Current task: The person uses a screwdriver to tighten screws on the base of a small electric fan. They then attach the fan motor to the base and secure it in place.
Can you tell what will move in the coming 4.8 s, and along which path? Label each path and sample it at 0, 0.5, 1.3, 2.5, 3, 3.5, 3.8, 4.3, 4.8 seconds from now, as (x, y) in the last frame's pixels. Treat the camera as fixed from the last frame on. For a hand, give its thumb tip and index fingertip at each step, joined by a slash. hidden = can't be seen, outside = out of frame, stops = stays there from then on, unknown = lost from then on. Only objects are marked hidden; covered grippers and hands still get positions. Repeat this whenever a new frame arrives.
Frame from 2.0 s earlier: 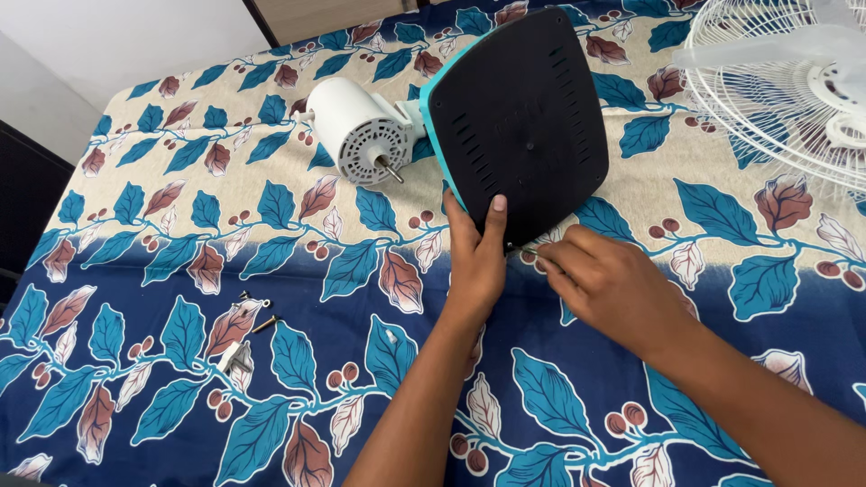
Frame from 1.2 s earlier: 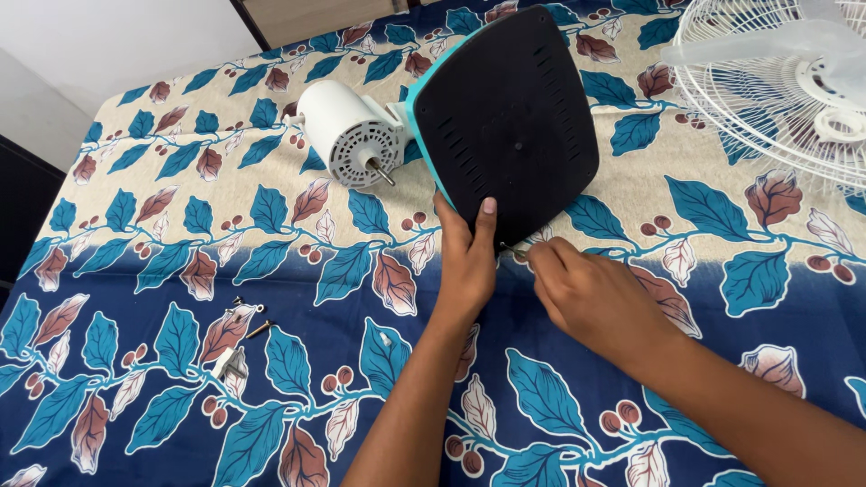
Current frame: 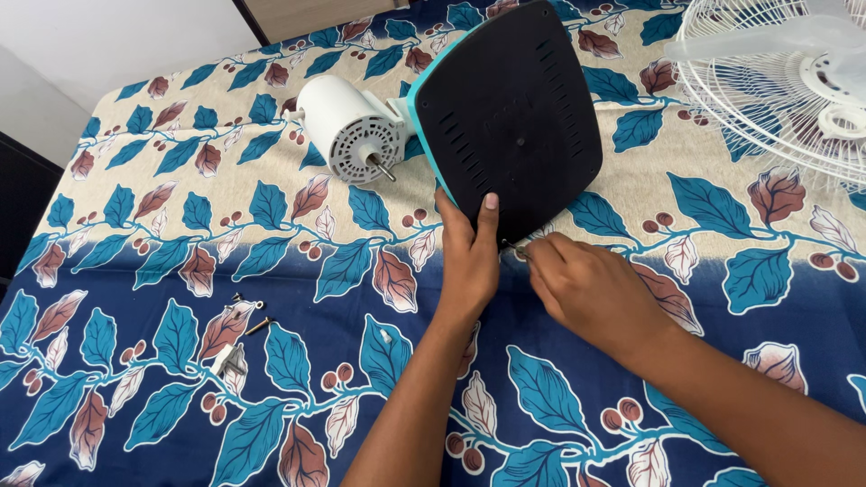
right hand: (533, 272)/(540, 262) (529, 265)/(540, 265) (525, 266)/(536, 267) (526, 274)/(535, 268) (539, 274)/(539, 255) (538, 272)/(533, 251) (549, 279)/(526, 249) (532, 261)/(527, 253) (536, 277)/(529, 255)

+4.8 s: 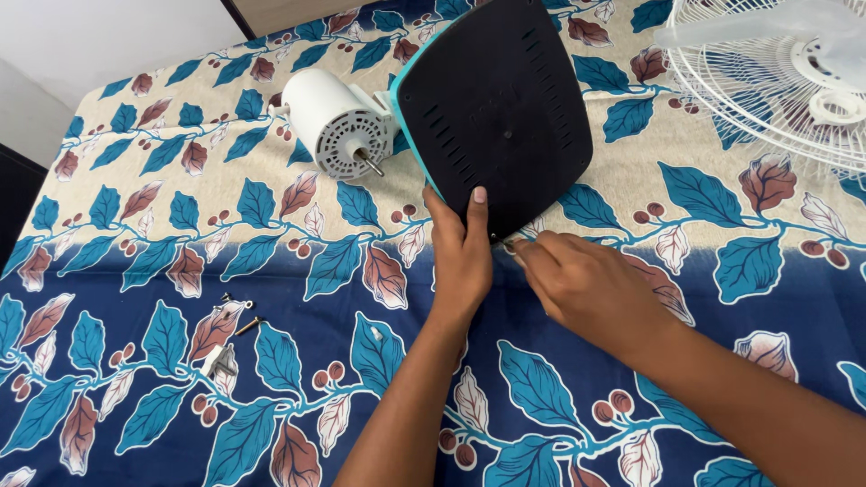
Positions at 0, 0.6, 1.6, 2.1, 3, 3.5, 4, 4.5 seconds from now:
table fan body with black and teal base and white motor: (478, 114) (476, 116) (474, 114) (482, 112) (442, 155) (443, 153) (445, 153) (416, 142)
small green-handled screwdriver: (525, 254) (528, 257) (521, 256) (544, 237) (647, 141) (633, 123) (606, 120) (614, 133)
small silver screw: (494, 237) (493, 236) (494, 236) (439, 240) stops
left hand: (477, 190)/(446, 171) (475, 191)/(444, 170) (474, 193)/(448, 175) (476, 188)/(454, 179) (401, 173)/(411, 173) (402, 171)/(410, 169) (404, 172)/(414, 173) (366, 176)/(389, 172)
right hand: (529, 271)/(522, 249) (523, 262)/(527, 266) (519, 261)/(518, 251) (528, 235)/(523, 239) (641, 136)/(640, 132) (611, 144)/(608, 126) (587, 142)/(595, 140) (605, 163)/(603, 150)

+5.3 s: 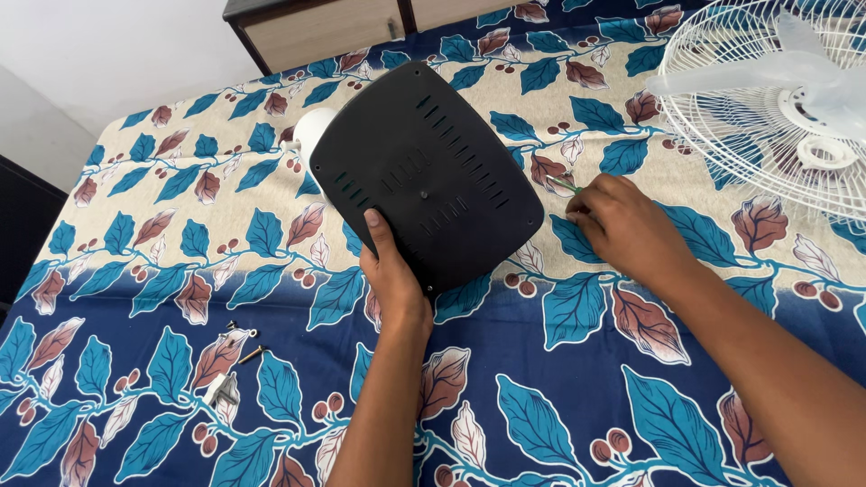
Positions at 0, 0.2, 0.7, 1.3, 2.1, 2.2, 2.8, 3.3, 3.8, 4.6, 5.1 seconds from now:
table fan body with black and teal base and white motor: (415, 177) (420, 175) (433, 172) (442, 173) (454, 174) stops
small green-handled screwdriver: (579, 193) (594, 193) (600, 183) (586, 191) (569, 199) (556, 209) (534, 221) (538, 221) (530, 230) (543, 222) (580, 192)
small silver screw: (570, 214) (568, 213) (565, 209) (555, 200) (554, 222) (553, 228) (550, 250) (547, 277) (552, 263) (554, 262) (586, 227)
left hand: (369, 215)/(393, 215) (379, 213)/(402, 209) (443, 217)/(427, 209) unknown
right hand: (574, 220)/(576, 212) (578, 206)/(575, 204) (594, 207)/(588, 195) (569, 228)/(562, 207) (572, 234)/(559, 216) (579, 229)/(551, 221) (573, 236)/(532, 233) (544, 245)/(531, 239) (541, 244)/(524, 247) (534, 268)/(530, 241) (560, 232)/(561, 215)

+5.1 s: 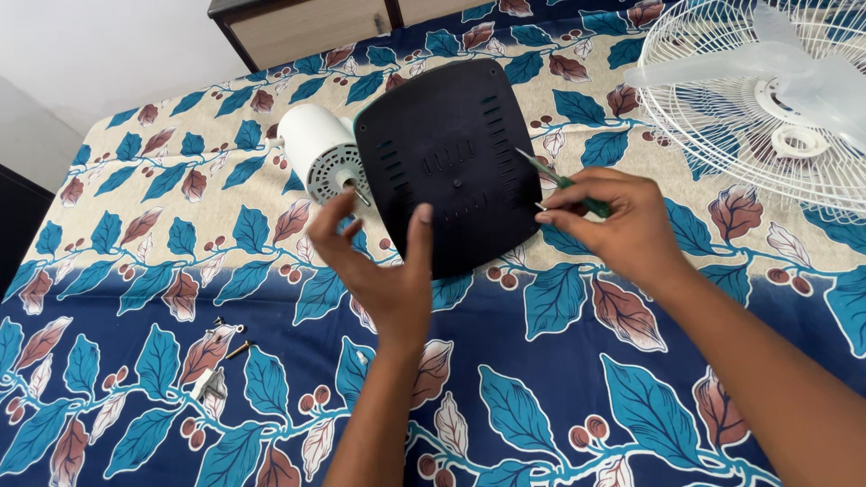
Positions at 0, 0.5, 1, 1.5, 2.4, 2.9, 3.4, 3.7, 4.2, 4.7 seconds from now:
table fan body with black and teal base and white motor: (433, 162) (434, 159) (416, 151) (430, 154) (436, 154) (436, 155) (435, 155) (438, 155) (423, 153) (423, 153)
small green-handled screwdriver: (563, 183) (560, 195) (563, 178) (557, 182) (558, 185) (555, 187) (557, 186) (558, 187) (578, 174) (567, 215)
small silver screw: (539, 206) (542, 218) (540, 197) (542, 205) (542, 212) (543, 213) (544, 211) (541, 209) (520, 204) (519, 205)
left hand: (422, 215)/(353, 204) (453, 221)/(433, 202) (442, 214)/(428, 206) (454, 220)/(421, 216) (458, 221)/(440, 209) (458, 221)/(439, 208) (458, 222)/(439, 208) (457, 221)/(436, 205) (446, 214)/(421, 203) (447, 212)/(416, 197)
right hand: (545, 222)/(545, 205) (553, 233)/(550, 216) (547, 215)/(549, 200) (547, 217)/(554, 203) (546, 221)/(552, 209) (549, 226)/(546, 209) (547, 222)/(551, 208) (540, 221)/(549, 212) (575, 185)/(558, 165) (555, 222)/(557, 210)

